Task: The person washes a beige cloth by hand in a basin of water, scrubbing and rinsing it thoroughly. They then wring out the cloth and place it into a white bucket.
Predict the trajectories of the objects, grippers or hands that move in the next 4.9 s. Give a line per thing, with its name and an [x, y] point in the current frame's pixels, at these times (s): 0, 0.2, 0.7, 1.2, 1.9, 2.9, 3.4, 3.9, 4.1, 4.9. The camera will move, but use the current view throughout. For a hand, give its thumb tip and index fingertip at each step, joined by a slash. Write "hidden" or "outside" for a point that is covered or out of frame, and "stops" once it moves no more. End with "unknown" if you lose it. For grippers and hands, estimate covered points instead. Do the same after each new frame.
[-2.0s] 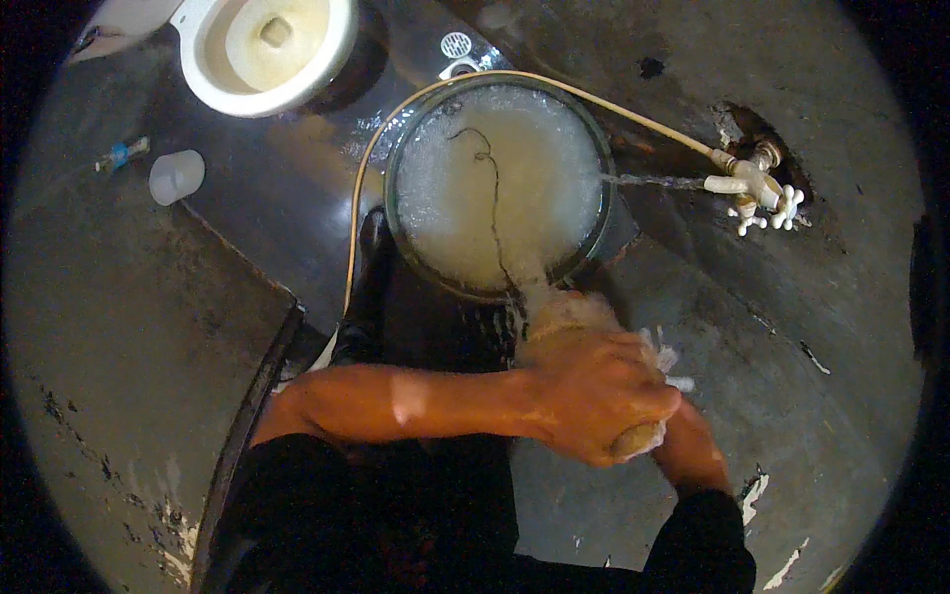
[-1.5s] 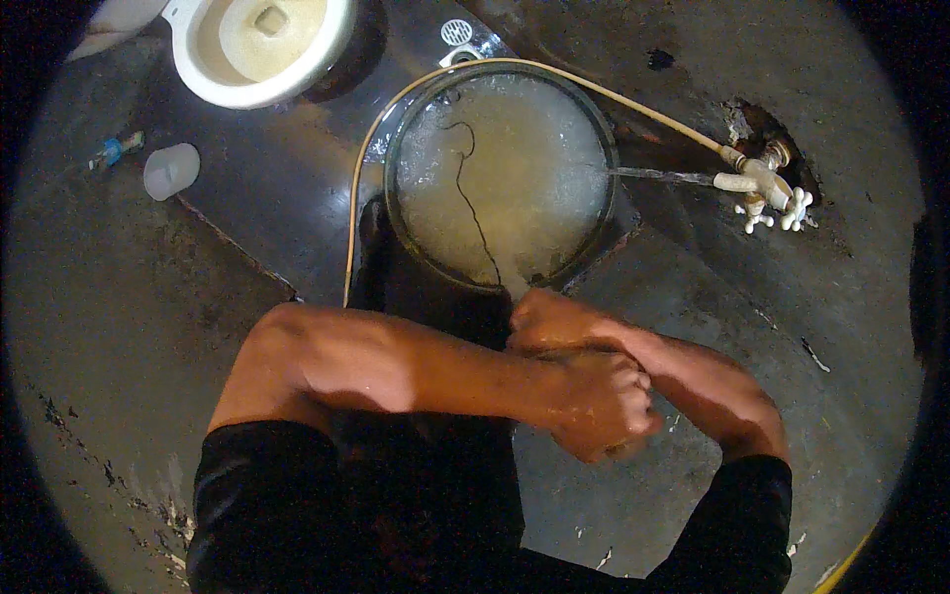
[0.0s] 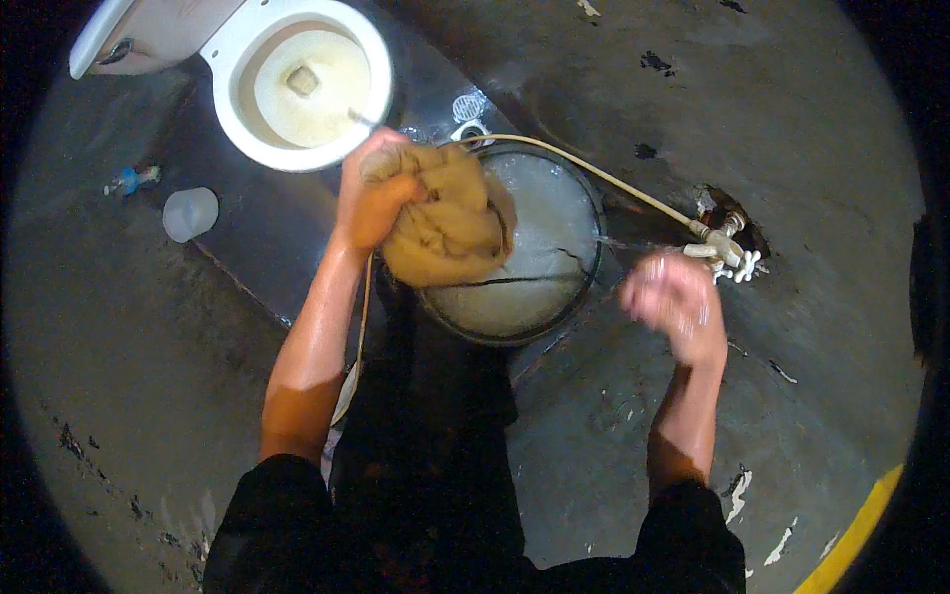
beige cloth with black drawstring: [442, 215] [485, 290] [443, 183] [492, 286] [535, 257] [599, 233] [619, 240] [603, 238] [592, 236] [618, 246]
left hand: [412, 180]/[415, 155] [405, 216]/[427, 192] [376, 157]/[380, 134] [406, 229]/[430, 207] [447, 256]/[457, 231] [535, 215]/[514, 199] [599, 218]/[586, 226] [641, 236]/[627, 220] [639, 219]/[624, 222] [613, 188]/[617, 193]
right hand: [632, 297]/[627, 294] [543, 186]/[537, 191] [553, 324]/[546, 322] [563, 252]/[544, 249] [624, 263]/[591, 235] [615, 232]/[622, 210] [629, 233]/[634, 212] [642, 228]/[628, 223] [643, 228]/[648, 213] [612, 239]/[640, 221]

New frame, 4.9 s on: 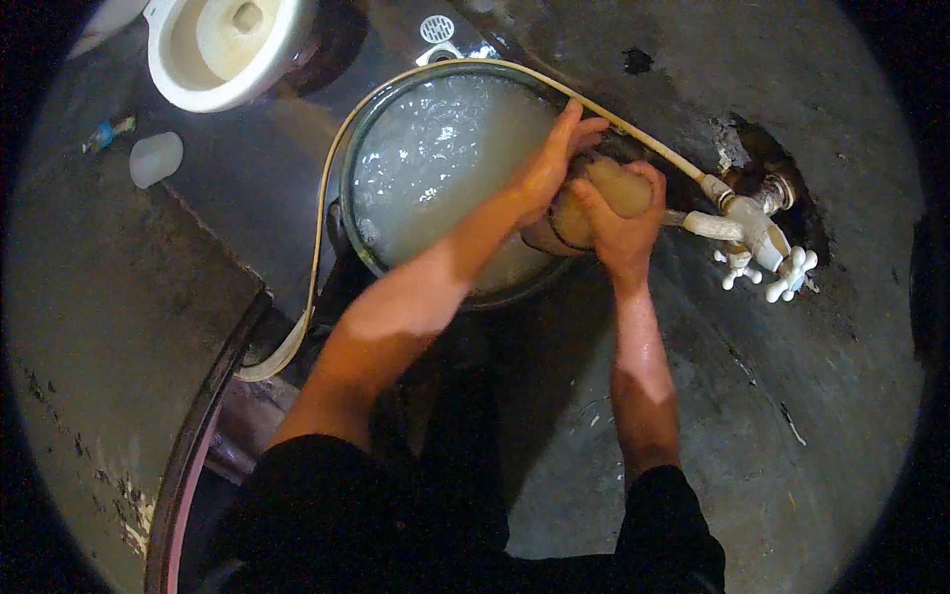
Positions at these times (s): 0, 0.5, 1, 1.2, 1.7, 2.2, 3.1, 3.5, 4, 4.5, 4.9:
beige cloth with black drawstring: [591, 200] [590, 191] [588, 204] [578, 199] [591, 225] [537, 190] [588, 194] [579, 190] [587, 192] [602, 199] [578, 203]
left hand: [583, 110]/[601, 127] [545, 138]/[573, 148] [526, 153]/[552, 157] [523, 148]/[538, 143] [627, 278]/[630, 258] [507, 164]/[489, 120] [545, 143]/[583, 156] [526, 173]/[559, 152] [529, 153]/[557, 140] [549, 143]/[574, 147] [535, 145]/[550, 162]
right hand: [580, 188]/[628, 167] [601, 180]/[654, 165] [628, 195]/[664, 182] [658, 190]/[658, 179] [600, 174]/[568, 170] [600, 156]/[573, 156] [578, 197]/[618, 188] [596, 172]/[640, 169] [615, 173]/[658, 173] [630, 186]/[676, 185] [588, 194]/[614, 169]

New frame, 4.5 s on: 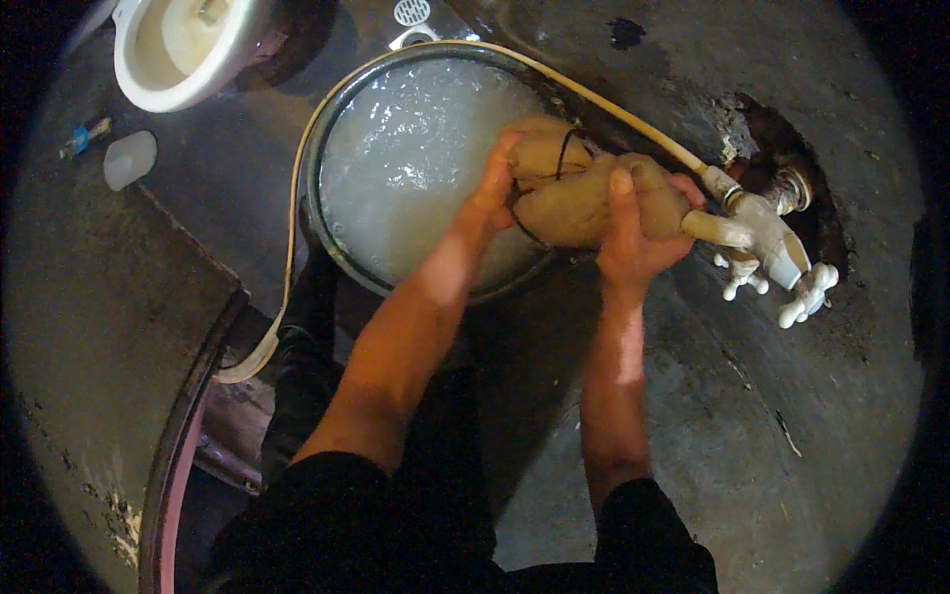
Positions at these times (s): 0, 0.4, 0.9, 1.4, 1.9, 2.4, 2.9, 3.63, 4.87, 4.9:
beige cloth with black drawstring: [583, 190] [556, 194] [531, 208] [542, 214] [539, 226] [550, 266] [514, 322] [491, 268] [168, 391] [160, 407]
left hand: [524, 128]/[553, 132] [509, 130]/[526, 148] [525, 176]/[551, 216] [475, 173]/[503, 162] [444, 167]/[473, 148] [538, 318]/[537, 185] [545, 488]/[570, 474] [570, 342]/[594, 313] [133, 404]/[133, 316] [129, 412]/[129, 314]
right hand: [615, 176]/[669, 175] [565, 186]/[596, 156] [524, 179]/[544, 143] [564, 208]/[617, 182] [678, 274]/[657, 241] [645, 261]/[611, 237] [499, 246]/[489, 242] [440, 234]/[448, 214] [163, 243]/[218, 195] [120, 280]/[176, 218]

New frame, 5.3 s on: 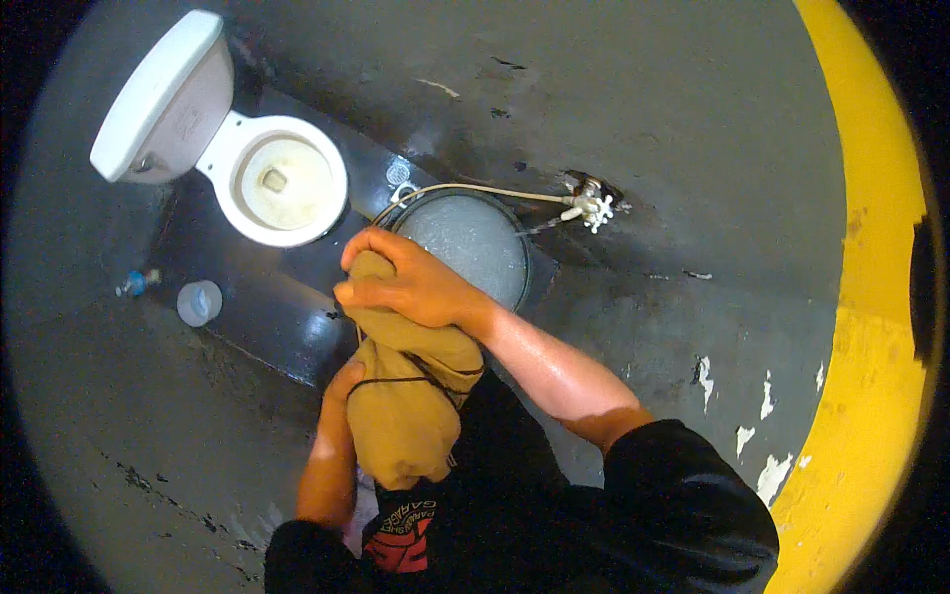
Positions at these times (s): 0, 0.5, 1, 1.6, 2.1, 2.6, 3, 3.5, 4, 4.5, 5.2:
beige cloth with black drawstring: [407, 379] [357, 436] [384, 483] [402, 575] outside outside outside outside outside outside [347, 563]
left hand: [360, 370]/[410, 346] [342, 453]/[354, 407] [367, 514]/[362, 468] outside/[403, 587] outside outside outside outside outside outside [349, 560]/[355, 554]
right hand: [345, 297]/[350, 265] [521, 326]/[527, 312] [416, 462]/[359, 400] [343, 585]/[315, 556] outside/[306, 583] outside outside outside outside outside outside

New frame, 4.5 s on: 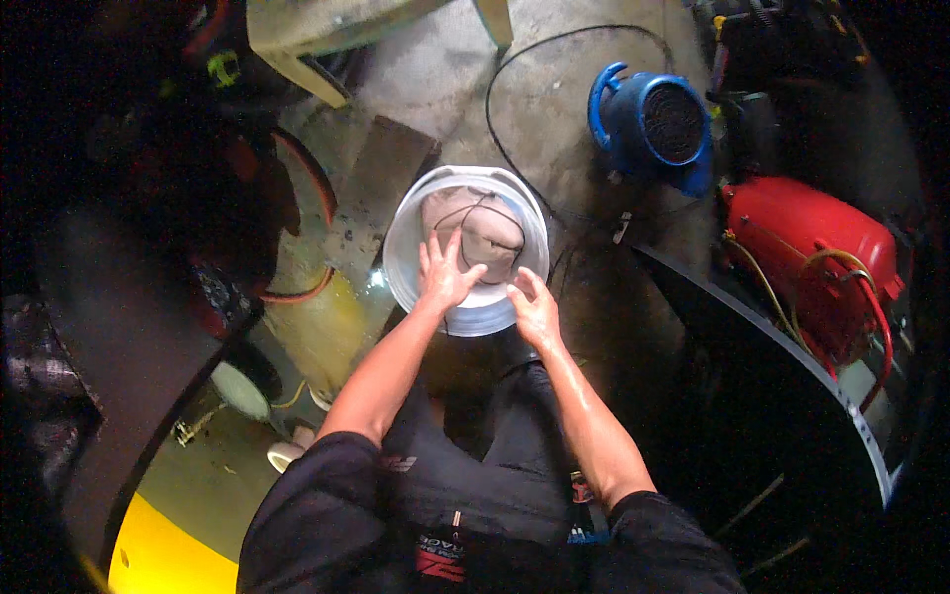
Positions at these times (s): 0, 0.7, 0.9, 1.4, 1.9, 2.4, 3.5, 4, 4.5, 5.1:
beige cloth with black drawstring: [475, 232] [488, 230] [478, 221] [480, 244] [488, 223] [486, 238] [482, 225] [479, 230] [482, 230] [462, 257]
left hand: [475, 270]/[453, 232] [463, 250]/[455, 236] [455, 221]/[432, 212] [474, 207]/[465, 201] [473, 198]/[459, 200] [470, 207]/[464, 229] [473, 218]/[448, 214] [448, 204]/[442, 204] [462, 202]/[439, 200] [442, 322]/[451, 315]
right hand: [509, 289]/[519, 271] [480, 270]/[496, 247] [477, 234]/[502, 208] [477, 216]/[501, 207] [487, 221]/[510, 217] [481, 217]/[527, 220] [495, 209]/[512, 203] [486, 238]/[502, 242] [482, 246]/[484, 222] [463, 253]/[455, 221]

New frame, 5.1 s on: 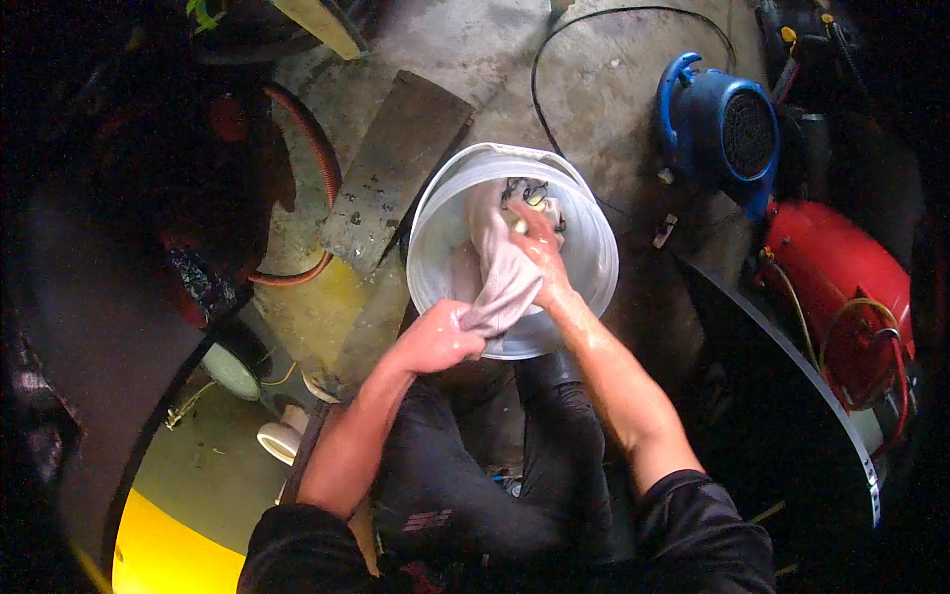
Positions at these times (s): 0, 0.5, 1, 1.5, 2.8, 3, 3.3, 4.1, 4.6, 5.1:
beige cloth with black drawstring: [502, 267] [509, 269] [495, 269] [484, 275] [552, 352] [558, 360] [534, 382] [532, 330] [574, 348] [514, 320]
left hand: [475, 349]/[485, 338] [452, 271]/[440, 227] [482, 283]/[499, 278] [434, 281]/[460, 266] [482, 295]/[467, 272] [500, 289]/[535, 279] [513, 285]/[520, 267] [472, 381]/[510, 338] [503, 409]/[579, 367] [428, 304]/[472, 290]
right hand: [501, 259]/[495, 221] [562, 370]/[568, 366] [523, 244]/[524, 197] [526, 320]/[523, 287] [553, 491]/[565, 480] [536, 521]/[541, 511] [529, 521]/[524, 495] [592, 270]/[614, 217] [631, 268]/[582, 263] [610, 275]/[571, 252]

